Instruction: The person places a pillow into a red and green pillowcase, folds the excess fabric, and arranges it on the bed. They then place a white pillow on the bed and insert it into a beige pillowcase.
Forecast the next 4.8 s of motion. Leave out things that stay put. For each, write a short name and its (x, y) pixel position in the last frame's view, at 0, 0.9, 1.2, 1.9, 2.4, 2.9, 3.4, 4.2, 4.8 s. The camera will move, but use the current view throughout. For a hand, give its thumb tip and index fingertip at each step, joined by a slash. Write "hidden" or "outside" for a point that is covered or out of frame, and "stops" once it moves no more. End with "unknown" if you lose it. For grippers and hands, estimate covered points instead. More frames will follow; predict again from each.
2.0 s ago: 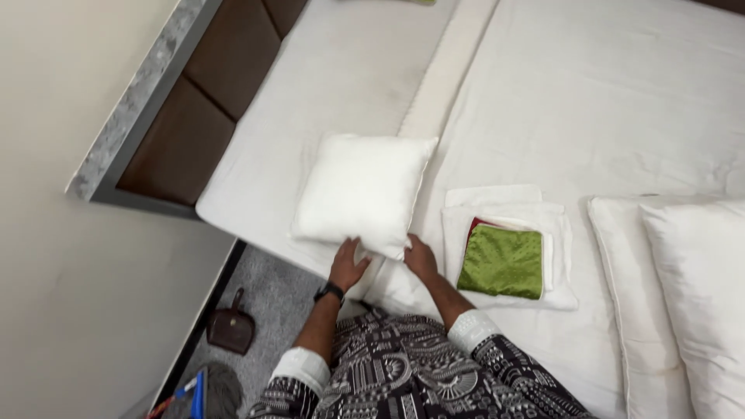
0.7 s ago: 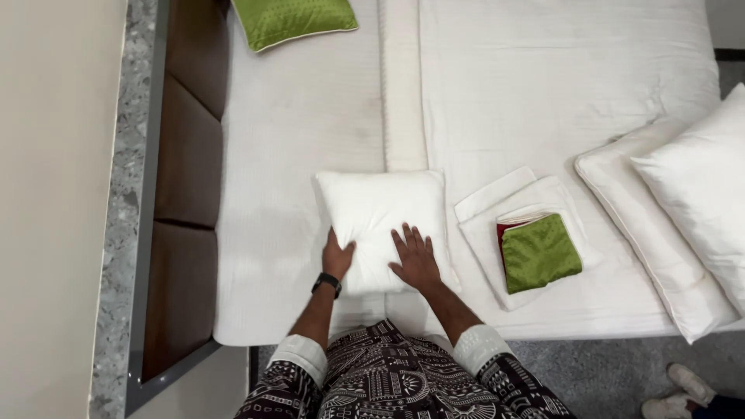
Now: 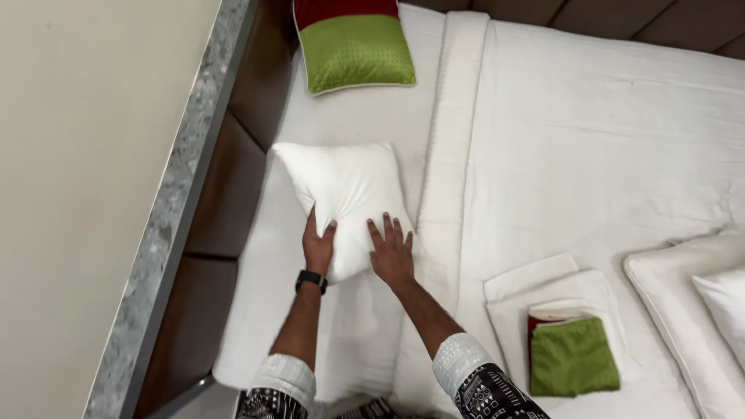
small white square pillow: (347, 206) (337, 154) (333, 168) (368, 185) (384, 186) (387, 201) (383, 186) (386, 211) (386, 211)
red and green cushion cover with beige back: (353, 37) (353, 37) (353, 37) (353, 37) (353, 37) (353, 33) (381, 96) (397, 159) (436, 217)
left hand: (335, 223)/(316, 205) (361, 219)/(366, 216) (344, 233)/(346, 230) (348, 232)/(342, 209) (360, 207)/(366, 195) (325, 99)/(321, 98) (397, 166)/(398, 163) (401, 279)/(408, 277) (421, 298)/(426, 288)
right hand: (374, 253)/(370, 221) (368, 218)/(362, 184) (364, 244)/(352, 210) (364, 245)/(368, 240) (373, 242)/(372, 204) (373, 254)/(375, 214) (372, 226)/(382, 192) (421, 232)/(419, 231) (448, 273)/(446, 262)

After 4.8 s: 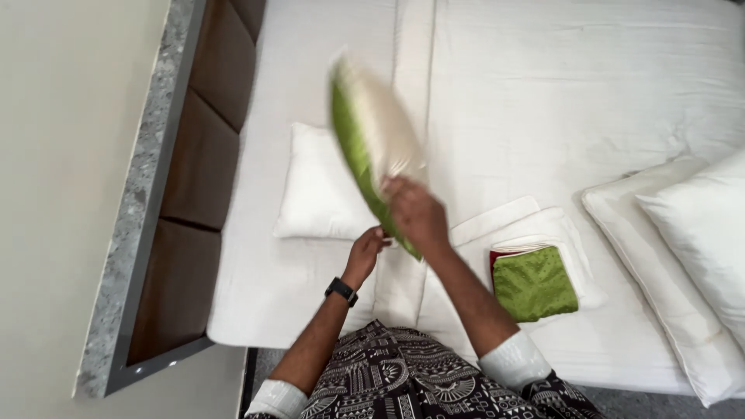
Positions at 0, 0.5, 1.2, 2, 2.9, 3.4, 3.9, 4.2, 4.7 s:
red and green cushion cover with beige back: (375, 151) (387, 218) (370, 225) (372, 224) (368, 224) (366, 226) (380, 239) stops
pinkish white cushion insert: hidden hidden hidden (394, 226) (395, 217) (390, 223) (387, 234) (388, 234) (383, 248)
left hand: (381, 230)/(387, 225) (395, 252)/(400, 240) (378, 251)/(374, 244) (353, 239)/(354, 225) (361, 238)/(365, 235) (355, 222)/(356, 202) (346, 228)/(345, 220) (347, 223)/(348, 216) (355, 228)/(353, 218)
right hand: (395, 201)/(392, 191) (408, 278)/(409, 278) (387, 252)/(379, 236) (394, 232)/(422, 224) (373, 244)/(378, 241) (370, 254)/(376, 252) (372, 265)/(378, 263) (367, 242)/(369, 220) (372, 232)/(373, 224)

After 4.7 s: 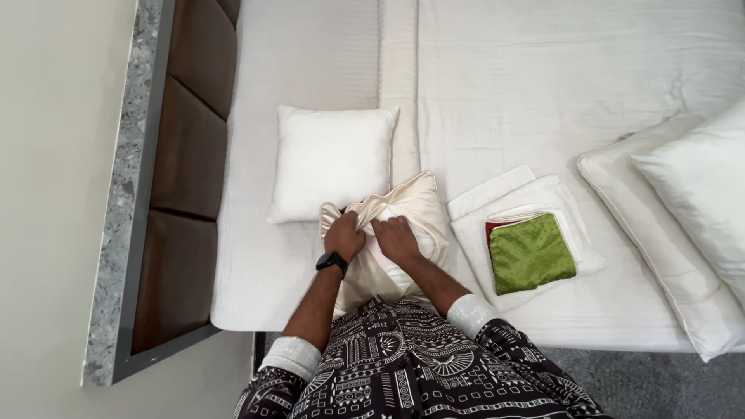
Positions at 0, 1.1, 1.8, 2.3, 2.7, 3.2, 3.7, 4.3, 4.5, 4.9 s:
red and green cushion cover with beige back: (384, 240) (395, 241) (394, 243) (398, 244) (410, 199) (401, 214) stops
pinkish white cushion insert: (390, 250) (396, 245) (392, 253) (386, 252) (404, 220) (396, 227) (393, 233) (399, 227) (397, 229) (395, 240)
left hand: (359, 232)/(357, 221) (351, 231)/(358, 225) (356, 238)/(345, 219) (349, 234)/(346, 223) (367, 207)/(363, 194) (360, 229)/(367, 211) (356, 225)/(351, 213) (387, 238)/(366, 242) (380, 241)/(360, 240) (366, 244)/(357, 232)
right hand: (377, 234)/(377, 226) (368, 255)/(370, 219) (377, 242)/(375, 242) (381, 248)/(379, 247) (377, 230)/(385, 204) (376, 238)/(386, 232) (382, 249)/(395, 250) (396, 231)/(405, 236) (392, 237)/(401, 241) (393, 244)/(402, 246)

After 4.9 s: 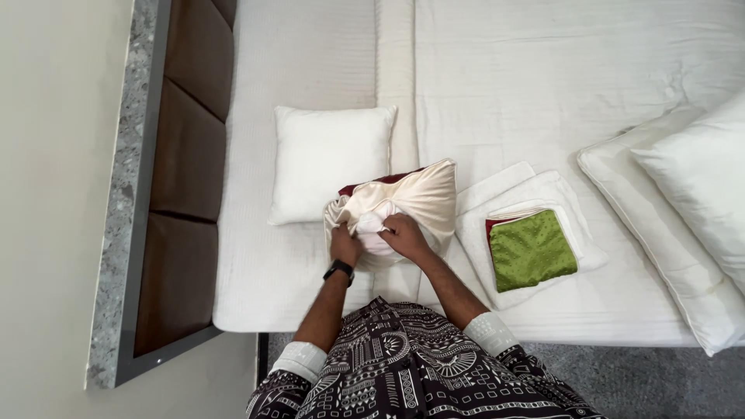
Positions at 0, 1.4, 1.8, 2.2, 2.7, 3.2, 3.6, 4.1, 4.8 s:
red and green cushion cover with beige back: (393, 207) (384, 218) (389, 219) (388, 218) (393, 217) (382, 207) (368, 242) (371, 239) (380, 244)
pinkish white cushion insert: (383, 229) (399, 217) (404, 220) (380, 226) (402, 225) (384, 240) (367, 261) (375, 259) (389, 252)
left hand: (356, 236)/(348, 225) (366, 224)/(363, 214) (359, 226)/(354, 215) (346, 222)/(327, 226) (382, 239)/(346, 212) (348, 220)/(323, 204) (337, 243)/(338, 230) (345, 239)/(340, 236) (350, 237)/(347, 233)
right hand: (382, 234)/(391, 236) (381, 221)/(376, 211) (372, 228)/(369, 221) (373, 232)/(368, 224) (388, 216)/(382, 205) (384, 225)/(374, 219) (384, 253)/(377, 242) (358, 257)/(356, 242) (365, 255)/(365, 246)

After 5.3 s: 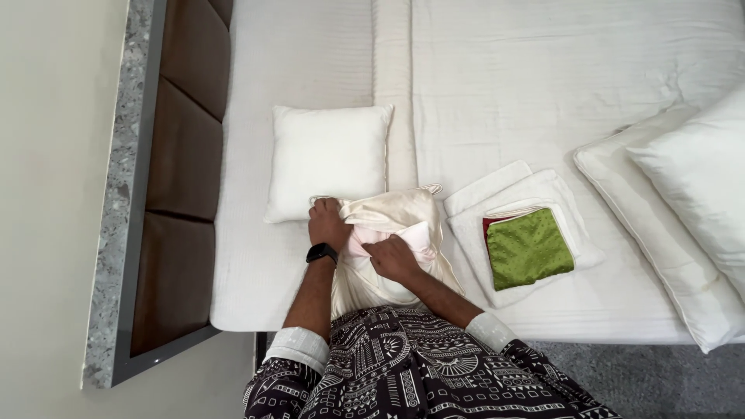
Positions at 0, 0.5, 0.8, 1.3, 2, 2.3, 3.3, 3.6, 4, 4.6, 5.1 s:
pinkish white cushion insert: (391, 246) (391, 244) (391, 241) (396, 243) (398, 250) (401, 243) (403, 241) (387, 248) (390, 251) (396, 239) (377, 236)
left hand: (348, 222)/(335, 207) (349, 229)/(342, 233) (353, 231)/(356, 236) (352, 232)/(348, 223) (361, 234)/(347, 232) (363, 231)/(337, 234) (362, 228)/(360, 231) (343, 228)/(341, 235) (359, 226)/(354, 209) (375, 221)/(373, 214) (358, 215)/(353, 214)
right hand: (373, 257)/(364, 246) (360, 254)/(359, 227) (363, 259)/(369, 220) (366, 255)/(372, 246) (371, 254)/(375, 245) (372, 250)/(377, 235) (375, 249)/(369, 238) (366, 267)/(363, 260) (364, 271)/(360, 263) (362, 271)/(366, 263) (368, 226)/(366, 203)

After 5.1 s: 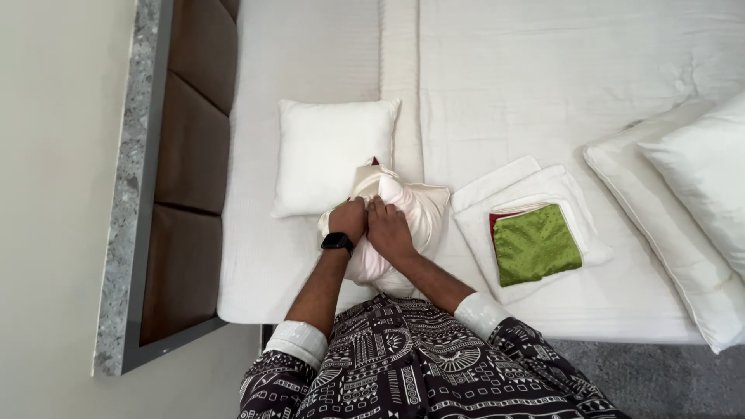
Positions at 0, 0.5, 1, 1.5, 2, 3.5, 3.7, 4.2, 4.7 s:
red and green cushion cover with beige back: (388, 221) (390, 220) (383, 216) (389, 204) (381, 192) (376, 198) (363, 170) (362, 187) (367, 196)
pinkish white cushion insert: (382, 233) (380, 237) (379, 245) (397, 232) (398, 221) (425, 203) (415, 199) (399, 229) (408, 231)
left hand: (362, 211)/(358, 211) (361, 215)/(363, 207) (352, 217)/(353, 209) (356, 221)/(350, 216) (370, 238)/(362, 227) (365, 206)/(357, 199) (374, 196)/(360, 180) (354, 215)/(350, 195) (354, 220)/(357, 211)
right hand: (372, 223)/(371, 200) (367, 227)/(386, 205) (380, 234)/(381, 226) (416, 206)/(424, 198) (422, 198)/(431, 195) (394, 178)/(409, 172) (430, 150)/(433, 155) (402, 195)/(419, 192) (370, 241)/(371, 211)

